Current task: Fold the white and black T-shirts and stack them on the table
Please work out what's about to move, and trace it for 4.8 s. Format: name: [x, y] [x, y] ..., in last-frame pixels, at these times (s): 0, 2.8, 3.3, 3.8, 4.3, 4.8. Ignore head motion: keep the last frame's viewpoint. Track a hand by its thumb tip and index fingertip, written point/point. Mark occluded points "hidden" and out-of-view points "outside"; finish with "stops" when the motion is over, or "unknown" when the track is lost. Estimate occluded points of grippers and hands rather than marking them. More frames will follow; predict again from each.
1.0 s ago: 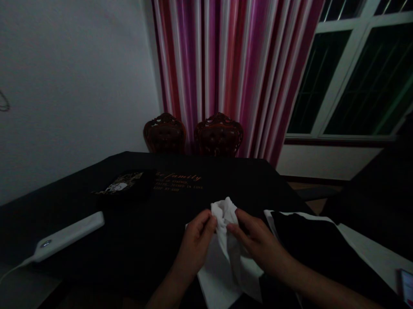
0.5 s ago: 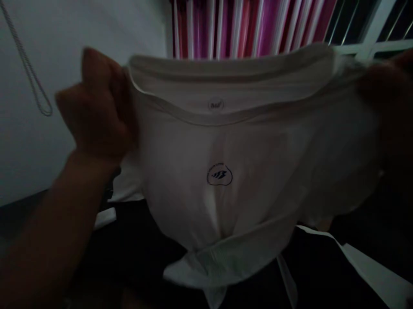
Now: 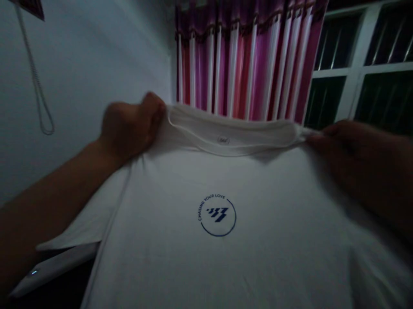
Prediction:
white T-shirt with round blue logo: [219, 227] [185, 271] [181, 270] [183, 263] [185, 271] [188, 264]
right hand: [289, 150]/[289, 152] [164, 204]/[168, 200] [180, 227]/[192, 213] [183, 221]/[193, 210] [210, 207]/[216, 205] [215, 199]/[214, 195]

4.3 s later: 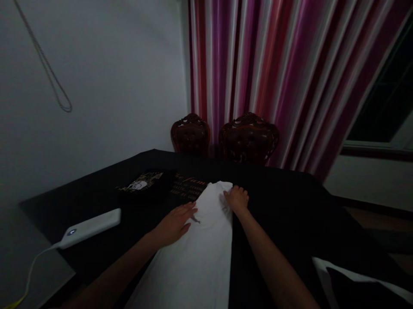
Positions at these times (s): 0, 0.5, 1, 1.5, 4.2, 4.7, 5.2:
white T-shirt with round blue logo: [197, 253] [194, 250] [187, 276] outside hidden outside outside
black T-shirt with gold and white graphic: [145, 182] [145, 182] [145, 182] [145, 182] [143, 182] [189, 233] [190, 238]
left hand: [187, 226]/[198, 212] [183, 217]/[185, 210] [149, 294]/[150, 290] outside [155, 180]/[155, 177] [153, 296]/[181, 290] [229, 277]/[228, 271]
right hand: [227, 192]/[234, 190] [232, 185]/[232, 180] outside outside unknown

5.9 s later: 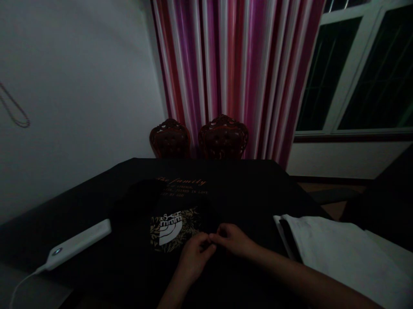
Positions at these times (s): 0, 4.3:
left hand: [212, 235]/[211, 234] [123, 268]/[124, 263]
right hand: [211, 236]/[218, 240] [167, 177]/[169, 176]

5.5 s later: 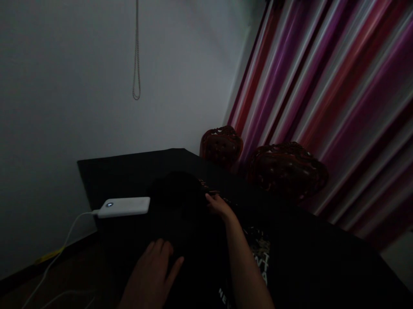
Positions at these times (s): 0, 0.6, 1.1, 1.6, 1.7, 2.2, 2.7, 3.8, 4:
black T-shirt with gold and white graphic: [210, 253] [197, 262] [206, 264] [221, 291] [227, 300] outside outside [352, 282] hidden
left hand: [181, 255]/[174, 259] [164, 274]/[158, 272] [206, 218]/[204, 209] [233, 245]/[231, 237] [203, 273]/[205, 255] outside/[142, 307] [159, 303]/[155, 291] [310, 248]/[299, 237] unknown
right hand: [207, 193]/[206, 197] [200, 194]/[196, 189] [202, 234]/[223, 221] [267, 223]/[274, 217] [286, 281]/[290, 270] outside outside outside unknown

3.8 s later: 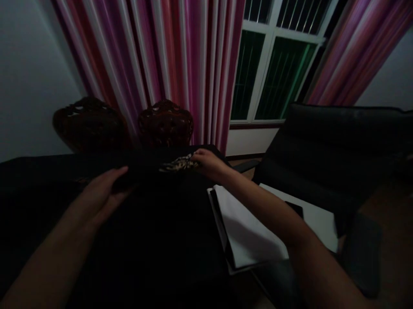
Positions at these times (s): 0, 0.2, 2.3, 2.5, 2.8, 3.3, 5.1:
black T-shirt with gold and white graphic: [158, 170] [200, 152] [229, 198] stops
black WE11DONE T-shirt: hidden hidden [128, 233] [134, 231] [134, 230] [142, 209] [144, 212]
right hand: [190, 159]/[195, 157] [234, 142]/[238, 139] [170, 246]/[171, 240] [153, 238]/[159, 234] [157, 216]/[158, 214] unknown

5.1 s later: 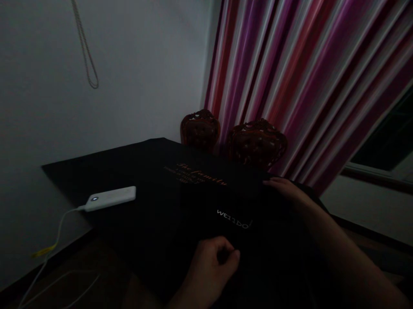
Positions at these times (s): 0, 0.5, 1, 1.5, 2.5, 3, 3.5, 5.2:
black WE11DONE T-shirt: [229, 227] [193, 228] [198, 229] [211, 232] [214, 230] [222, 232] [265, 240] hidden
left hand: [237, 251]/[234, 262] [162, 225]/[158, 235] [189, 195]/[184, 194] [205, 220]/[215, 208] [179, 251]/[196, 256] [197, 217]/[190, 222] [246, 224]/[238, 216] [235, 231]/[234, 222]
right hand: [264, 181]/[264, 182] [194, 187]/[196, 183] [201, 216]/[210, 201] [221, 219]/[223, 218] [233, 297]/[224, 286] [246, 228]/[247, 220] [296, 238]/[294, 228] unknown

